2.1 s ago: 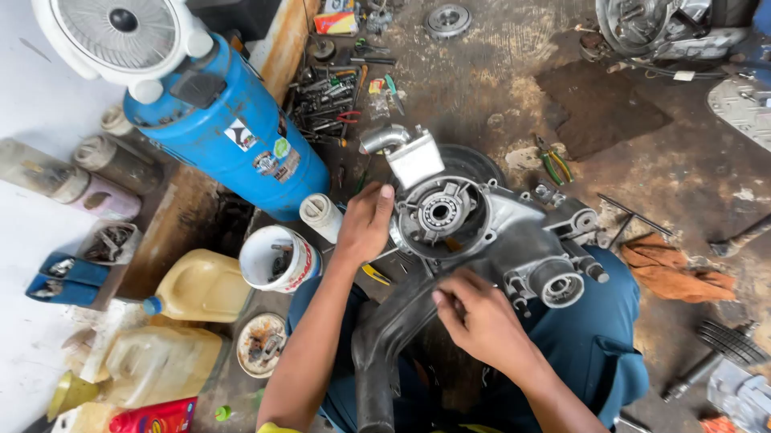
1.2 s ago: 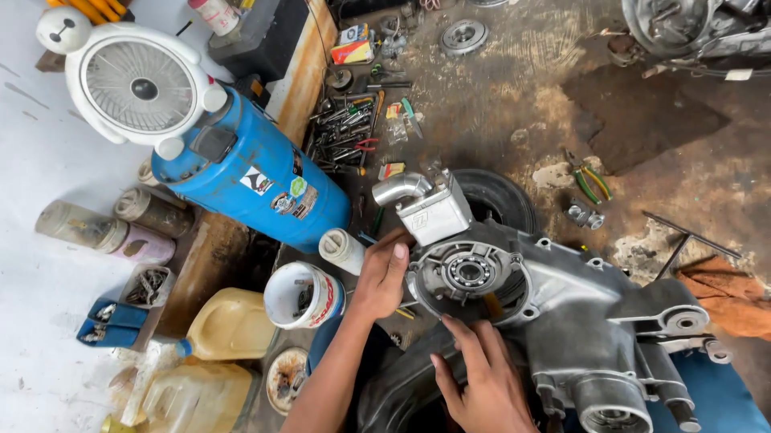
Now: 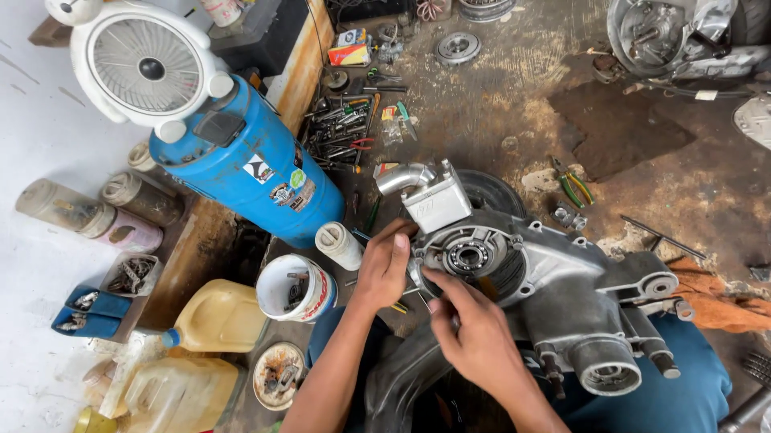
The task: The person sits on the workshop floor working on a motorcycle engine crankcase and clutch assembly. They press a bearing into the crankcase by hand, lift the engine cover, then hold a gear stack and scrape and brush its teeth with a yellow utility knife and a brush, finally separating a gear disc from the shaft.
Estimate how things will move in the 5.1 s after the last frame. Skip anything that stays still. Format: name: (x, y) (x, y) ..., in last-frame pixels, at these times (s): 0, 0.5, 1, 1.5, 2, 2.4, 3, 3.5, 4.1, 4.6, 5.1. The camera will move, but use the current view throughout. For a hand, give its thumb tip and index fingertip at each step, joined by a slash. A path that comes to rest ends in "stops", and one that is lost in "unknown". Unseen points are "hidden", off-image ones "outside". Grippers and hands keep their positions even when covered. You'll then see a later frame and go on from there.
left hand: (404, 234)/(418, 236) (406, 231)/(421, 233) (402, 231)/(418, 230) (397, 232)/(417, 230) (400, 233)/(418, 233) (444, 273)/(413, 236) (446, 271)/(412, 243) (444, 270)/(418, 245) (443, 266)/(413, 237) (442, 259)/(413, 230) (441, 260)/(414, 231)
right hand: (438, 313)/(429, 271) (440, 298)/(432, 258) (429, 295)/(428, 255) (442, 319)/(442, 285) (446, 350)/(465, 365) (457, 353)/(468, 351) (454, 330)/(479, 279) (455, 330)/(466, 282) (480, 324)/(489, 347) (443, 330)/(456, 279) (480, 332)/(480, 363)

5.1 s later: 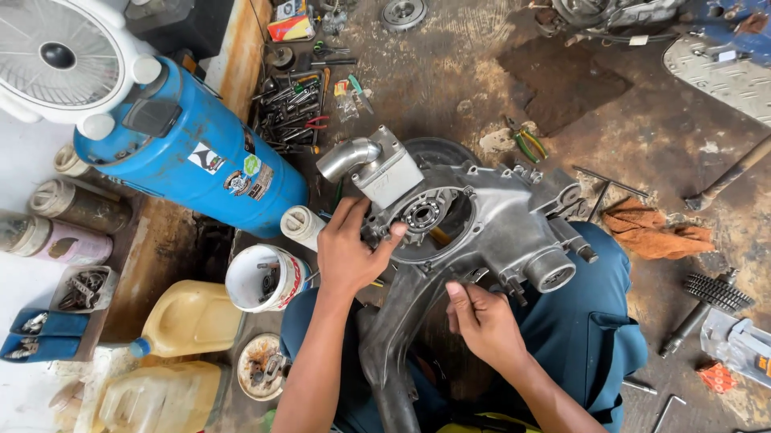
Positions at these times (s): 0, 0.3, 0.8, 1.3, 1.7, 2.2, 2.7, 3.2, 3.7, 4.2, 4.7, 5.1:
silver engine crankcase half: (458, 238) (453, 237) (450, 234) (456, 228) (449, 228) (446, 226) (445, 228) (448, 230) (451, 234) (451, 233) (446, 235) (442, 238)
left hand: (402, 224)/(372, 199) (392, 213)/(365, 197) (387, 218)/(369, 193) (386, 217)/(368, 194) (388, 217)/(369, 194) (385, 215)/(367, 193) stops
right hand: (450, 290)/(453, 320) (450, 296)/(448, 278) (486, 241)/(468, 232) (430, 221)/(431, 183) (415, 234)/(421, 187) (421, 226)/(418, 180) (423, 227)/(418, 184) (441, 250)/(455, 215) (443, 309)/(450, 309) (483, 250)/(473, 244) (465, 201)/(464, 127) (458, 218)/(448, 143)

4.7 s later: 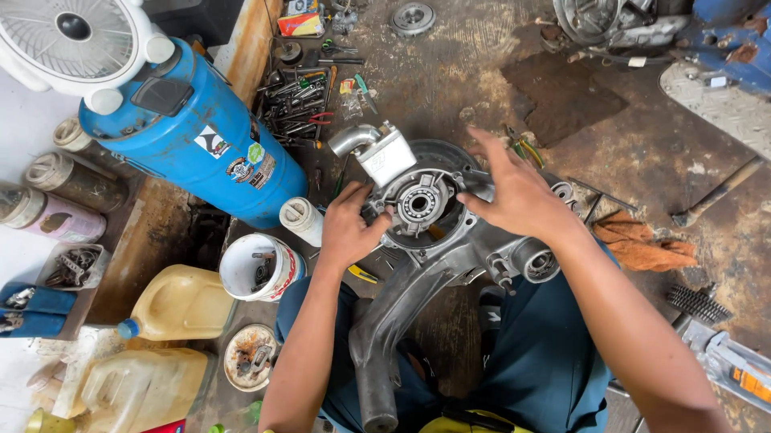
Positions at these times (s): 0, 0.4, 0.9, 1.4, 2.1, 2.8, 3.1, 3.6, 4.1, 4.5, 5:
right hand: (469, 201)/(473, 130) (461, 217)/(457, 144) (476, 216)/(464, 148) (477, 217)/(463, 148) (442, 197)/(442, 123) (427, 249)/(431, 240) (433, 265)/(429, 261) (447, 234)/(439, 226) (450, 230)/(445, 220) (445, 236)/(443, 211) (468, 220)/(448, 216)

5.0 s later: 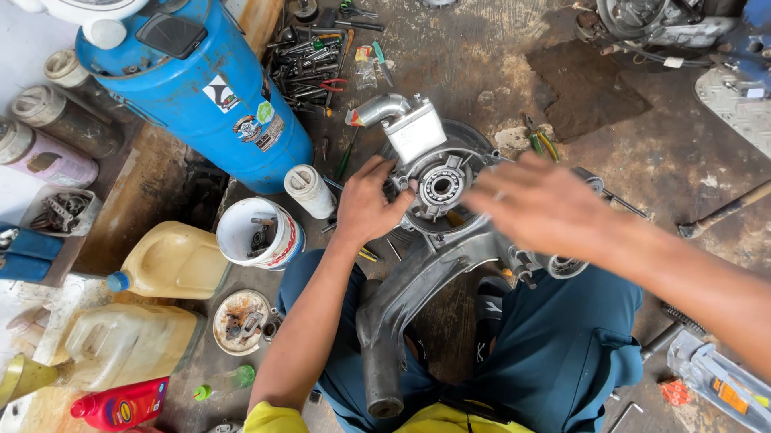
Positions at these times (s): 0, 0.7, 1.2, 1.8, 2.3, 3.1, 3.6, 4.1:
silver engine crankcase half: (466, 218) (468, 218) (468, 217) (467, 217) (469, 218) (474, 185) (451, 180) (443, 175)
left hand: (414, 182)/(398, 164) (418, 184)/(402, 166) (418, 184)/(400, 166) (417, 186)/(399, 166) (415, 184)/(397, 166) (438, 166)/(430, 128) (408, 175)/(404, 153) (407, 177)/(407, 139)
right hand: (498, 206)/(478, 200) (470, 212)/(461, 205) (470, 207)/(464, 200) (471, 212)/(465, 197) (500, 158)/(507, 134) (499, 174)/(505, 118) (462, 171)/(469, 122) (463, 172)/(481, 120)

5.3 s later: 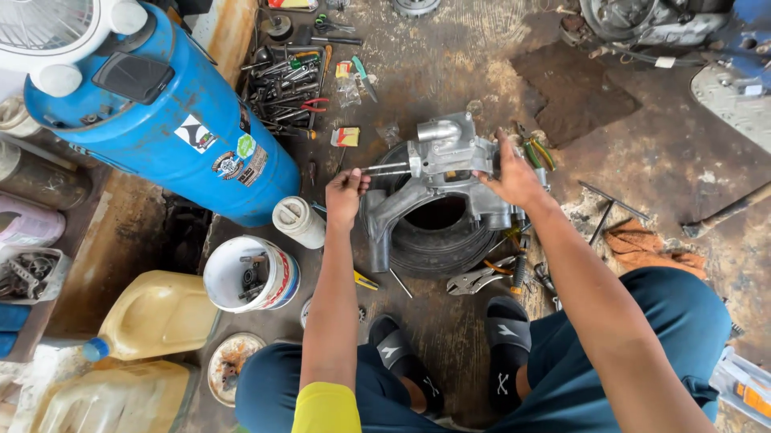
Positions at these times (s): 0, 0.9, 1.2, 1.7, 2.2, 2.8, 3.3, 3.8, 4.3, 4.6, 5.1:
silver engine crankcase half: (452, 180) (456, 192) (453, 187) (456, 189) (456, 196) (455, 193) (447, 182) (444, 163) (447, 166) (452, 178) (472, 203)
left hand: (356, 170)/(363, 173) (364, 183)/(372, 185) (360, 181)/(368, 180) (384, 194)/(376, 180) (397, 205)/(377, 183) (382, 192)/(381, 179) (368, 175)/(378, 180) (342, 185)/(360, 185) (345, 183)/(368, 191) (364, 194)/(374, 198) (389, 232)/(384, 219)
right hand: (478, 176)/(499, 132) (484, 202)/(506, 158) (476, 200)/(502, 154) (490, 199)/(508, 156) (492, 195)/(508, 162) (492, 195)/(507, 162) (482, 186)/(501, 148) (456, 135)/(461, 122) (456, 134)/(456, 123) (468, 145)/(471, 119) (496, 179)/(500, 155)

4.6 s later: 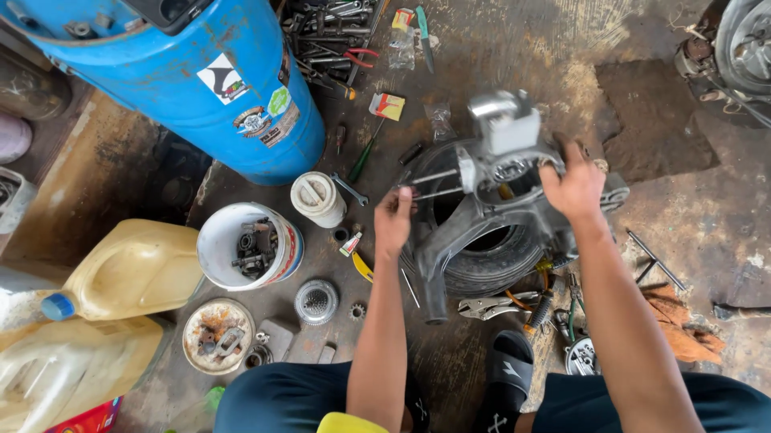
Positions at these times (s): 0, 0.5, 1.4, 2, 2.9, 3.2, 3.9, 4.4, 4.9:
silver engine crankcase half: (512, 198) (533, 240) (532, 241) (531, 240) (519, 237) (515, 224) (508, 218) (502, 231) (482, 229)
left hand: (406, 188)/(414, 194) (430, 246)/(424, 225) (420, 246)/(424, 237) (413, 244)/(420, 235) (409, 252)/(411, 223) (407, 230)/(401, 208) (460, 242)/(436, 207) (469, 280)/(443, 239) (452, 270)/(431, 239)
right hand: (541, 164)/(555, 133) (565, 218)/(579, 191) (569, 212)/(582, 201) (569, 215)/(581, 205) (553, 214)/(579, 196) (540, 227)/(571, 181) (538, 238)/(571, 173) (531, 217)/(540, 202) (507, 207)/(527, 190)

